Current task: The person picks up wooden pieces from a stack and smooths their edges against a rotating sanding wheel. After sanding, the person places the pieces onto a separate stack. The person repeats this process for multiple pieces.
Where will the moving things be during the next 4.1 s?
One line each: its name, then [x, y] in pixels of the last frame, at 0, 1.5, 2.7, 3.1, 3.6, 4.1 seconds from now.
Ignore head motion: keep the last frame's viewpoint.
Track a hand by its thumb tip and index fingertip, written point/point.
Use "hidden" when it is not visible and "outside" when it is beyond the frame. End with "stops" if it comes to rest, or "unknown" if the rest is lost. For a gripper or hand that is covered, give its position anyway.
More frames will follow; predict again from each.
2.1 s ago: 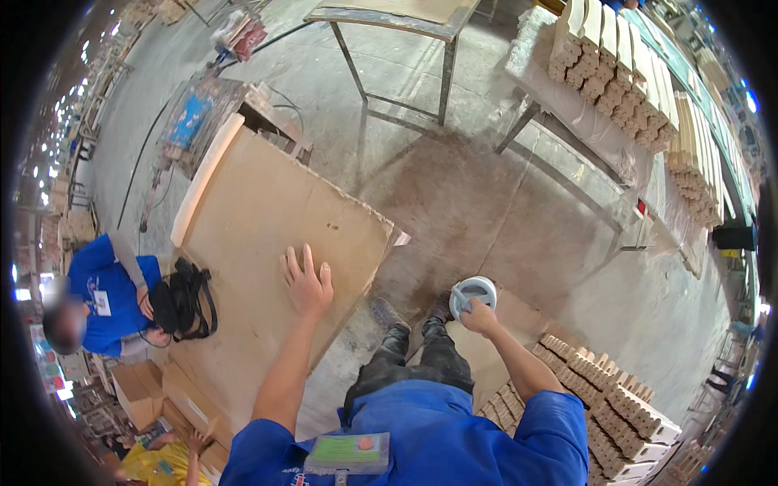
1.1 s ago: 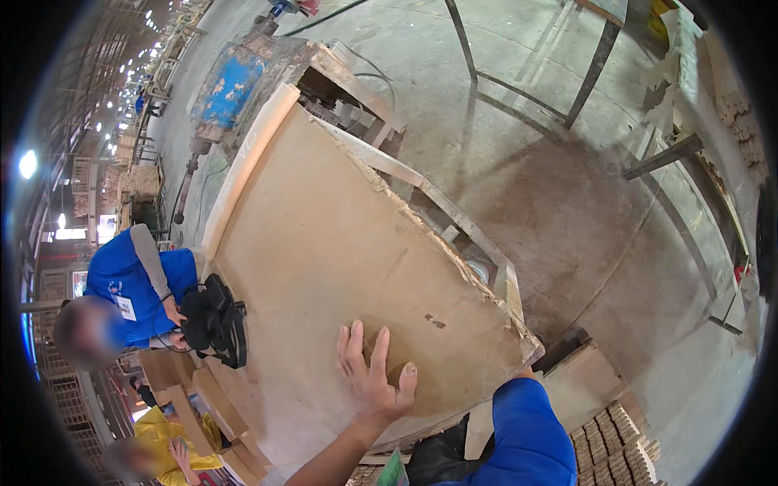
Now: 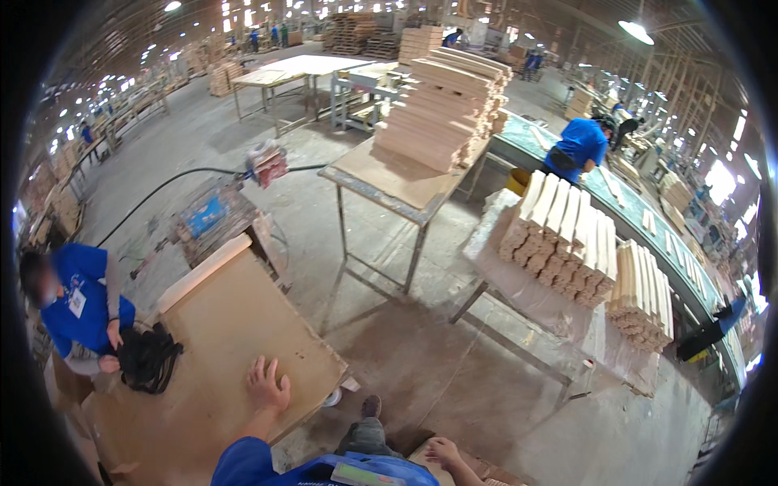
left hand: [286, 380]/[274, 359] [279, 378]/[262, 360] [310, 229]/[306, 231] [302, 175]/[301, 176] [321, 150]/[322, 151] [340, 171]/[343, 175]
right hand: [426, 440]/[425, 441] [462, 244]/[433, 284] [349, 110]/[338, 116] [319, 170]/[320, 173] [344, 184]/[348, 187] [355, 231]/[362, 238]

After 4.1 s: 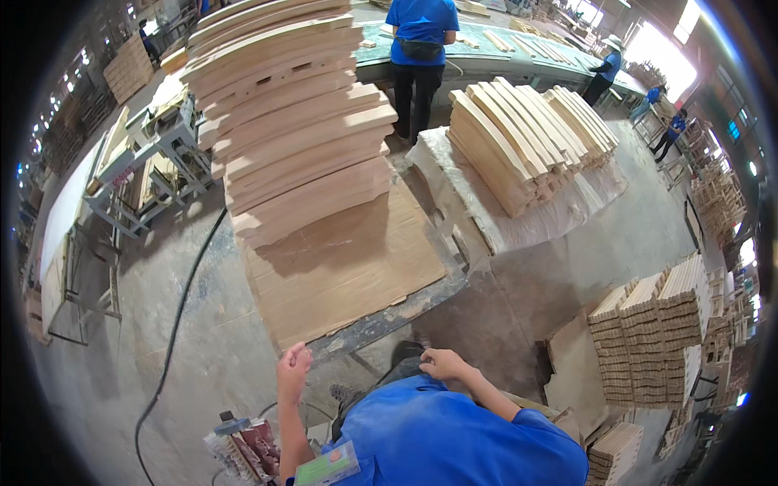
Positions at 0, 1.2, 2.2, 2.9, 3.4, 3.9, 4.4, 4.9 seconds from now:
bundle of slotted wooden pieces: [272, 51] [272, 51] [270, 50] [287, 41] [285, 37] [277, 39] [292, 31] [288, 48]
left hand: [305, 351]/[303, 343] [378, 308]/[368, 308] [288, 93]/[273, 116] [272, 53]/[264, 62] [269, 53]/[267, 55] [262, 56]/[258, 68] [279, 50]/[268, 51] [262, 68]/[258, 68]
right hand: [419, 367]/[422, 359] [408, 118]/[401, 126] [328, 21]/[320, 30] [361, 25]/[343, 42] [330, 17]/[317, 23] [318, 28]/[307, 31] [302, 15]/[292, 33] [288, 26]/[271, 56]

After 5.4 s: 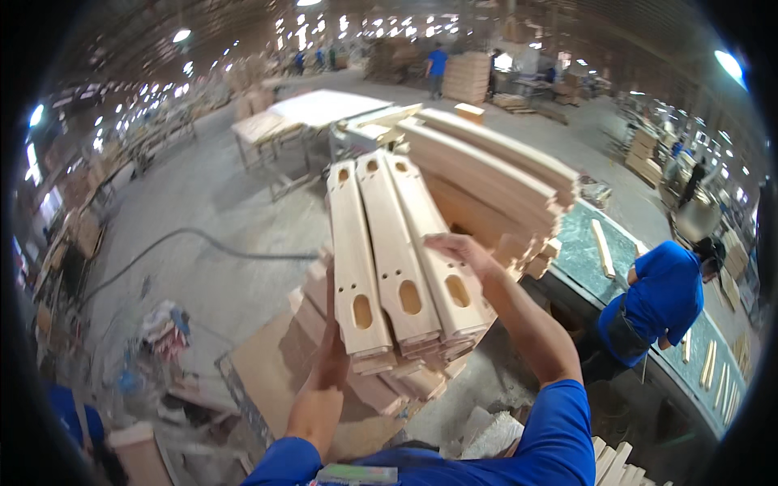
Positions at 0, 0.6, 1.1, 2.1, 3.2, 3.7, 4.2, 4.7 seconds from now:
bundle of slotted wooden pieces: [395, 253] [279, 368] [294, 385] [285, 371] stops
bundle of curved wooden pieces: [480, 173] [480, 173] [480, 173] [480, 173] [483, 185] [492, 192] [497, 214] [423, 273]
left hand: [345, 253]/[365, 244] [251, 386]/[263, 375] [269, 405]/[285, 394] [276, 392]/[264, 390] [490, 173]/[501, 183] [493, 191]/[510, 194] [490, 239]/[498, 233] [406, 331]/[413, 316]
right hand: [432, 239]/[417, 240] [308, 386]/[310, 354] [316, 393]/[320, 370] [365, 373]/[357, 348] [557, 178]/[539, 193] [519, 174]/[516, 182] [544, 229]/[526, 229] [463, 323]/[457, 281]

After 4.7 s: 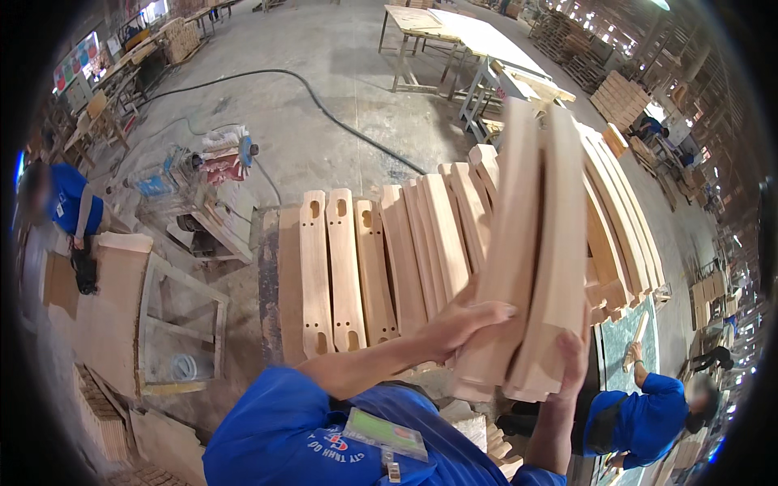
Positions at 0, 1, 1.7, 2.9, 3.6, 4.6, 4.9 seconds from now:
bundle of curved wooden pieces: [535, 255] [382, 269] [374, 278] [383, 269] [376, 268] [405, 280] [405, 280]
bundle of curved wooden pieces: [604, 225] [604, 225] [604, 225] [604, 225] [604, 225] [625, 232] [630, 235]
left hand: [504, 307]/[508, 291] [364, 323]/[376, 317] [363, 332]/[372, 325] [375, 290]/[357, 276] [373, 288]/[352, 268] [594, 231]/[570, 222] [614, 229]/[592, 225]
right hand: [567, 337]/[568, 289] [401, 329]/[415, 290] [406, 341]/[411, 300] [376, 325]/[419, 281] [376, 323]/[401, 281] [653, 287]/[637, 287] [636, 282]/[622, 279]

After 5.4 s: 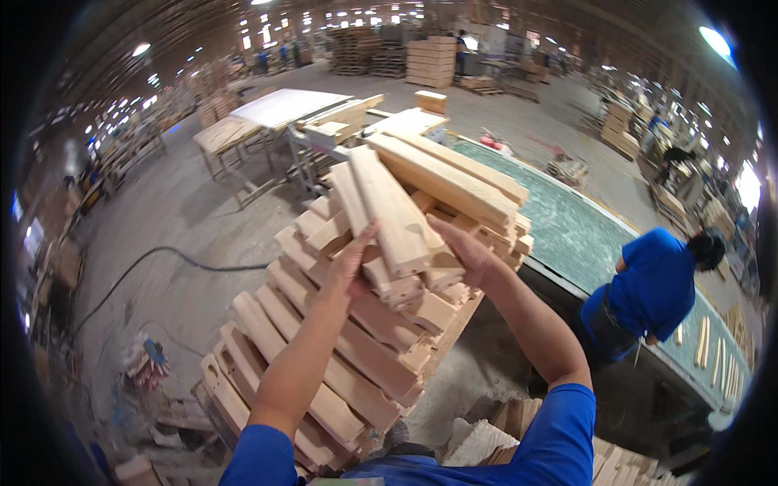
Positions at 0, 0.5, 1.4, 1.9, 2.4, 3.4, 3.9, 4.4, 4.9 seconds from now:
bundle of curved wooden pieces: [389, 221] [344, 268] [248, 412] [255, 406] [251, 399] [261, 409] stops
bundle of curved wooden pieces: [450, 180] [450, 180] [450, 180] [450, 180] [450, 180] [449, 179] [433, 197] [424, 218] [361, 270]
left hand: [374, 224]/[386, 230] [331, 303]/[350, 294] [259, 445]/[265, 439] [260, 437]/[249, 428] [265, 429]/[240, 415] [430, 211]/[422, 216] [424, 191]/[441, 195] [419, 217]/[435, 221] [364, 329]/[335, 268]
right hand: [431, 214]/[407, 234] [385, 314]/[386, 291] [286, 465]/[284, 430] [300, 468]/[287, 437] [304, 451]/[281, 417] [523, 177]/[510, 189] [479, 210]/[478, 210] [453, 214]/[445, 217] [422, 304]/[418, 272]

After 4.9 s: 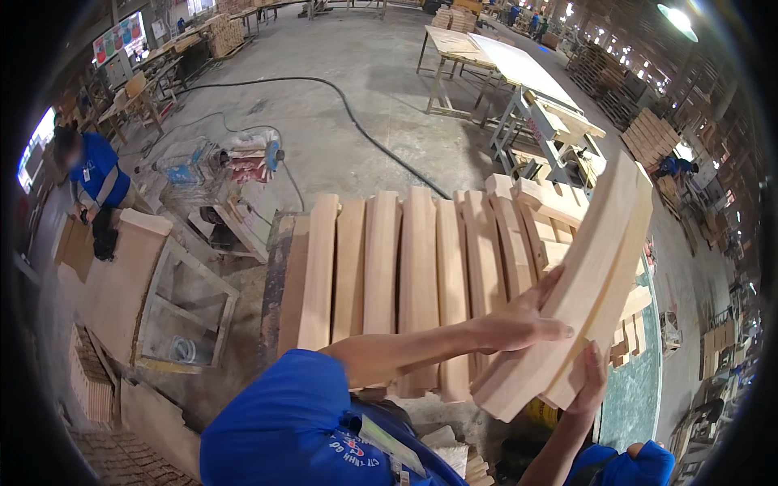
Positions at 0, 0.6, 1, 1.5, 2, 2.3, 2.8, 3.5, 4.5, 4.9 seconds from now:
bundle of curved wooden pieces: [583, 286] [340, 292] [281, 289] [270, 295] [286, 300] [285, 293] [287, 289] [310, 289] stops
single curved wooden piece: [547, 200] [547, 200] [547, 200] [547, 200] [547, 200] [547, 200] [547, 200] [547, 200] [597, 237] [622, 267]
single curved wooden piece: [559, 253] [559, 253] [559, 253] [559, 253] [559, 253] [559, 253] [559, 253] [559, 253] [559, 253] [635, 290]
single curved wooden piece: [598, 319] [598, 319] [598, 319] [598, 319] [598, 319] [598, 319] [598, 319] [618, 310] stops
left hand: [566, 335]/[568, 264] [321, 339]/[326, 294] [264, 333]/[266, 292] [258, 319]/[266, 298] [275, 318]/[279, 305] [283, 319]/[277, 304] [273, 306]/[274, 299] [439, 220]/[444, 187] [563, 233]/[552, 225] [573, 272]/[584, 237]
right hand: [591, 349]/[594, 320] [357, 341]/[385, 306] [293, 338]/[332, 309] [271, 332]/[299, 313] [278, 356]/[303, 330] [259, 373]/[265, 346] [263, 375]/[263, 348] [577, 295]/[612, 305] [569, 294]/[598, 297] [567, 300]/[600, 302]

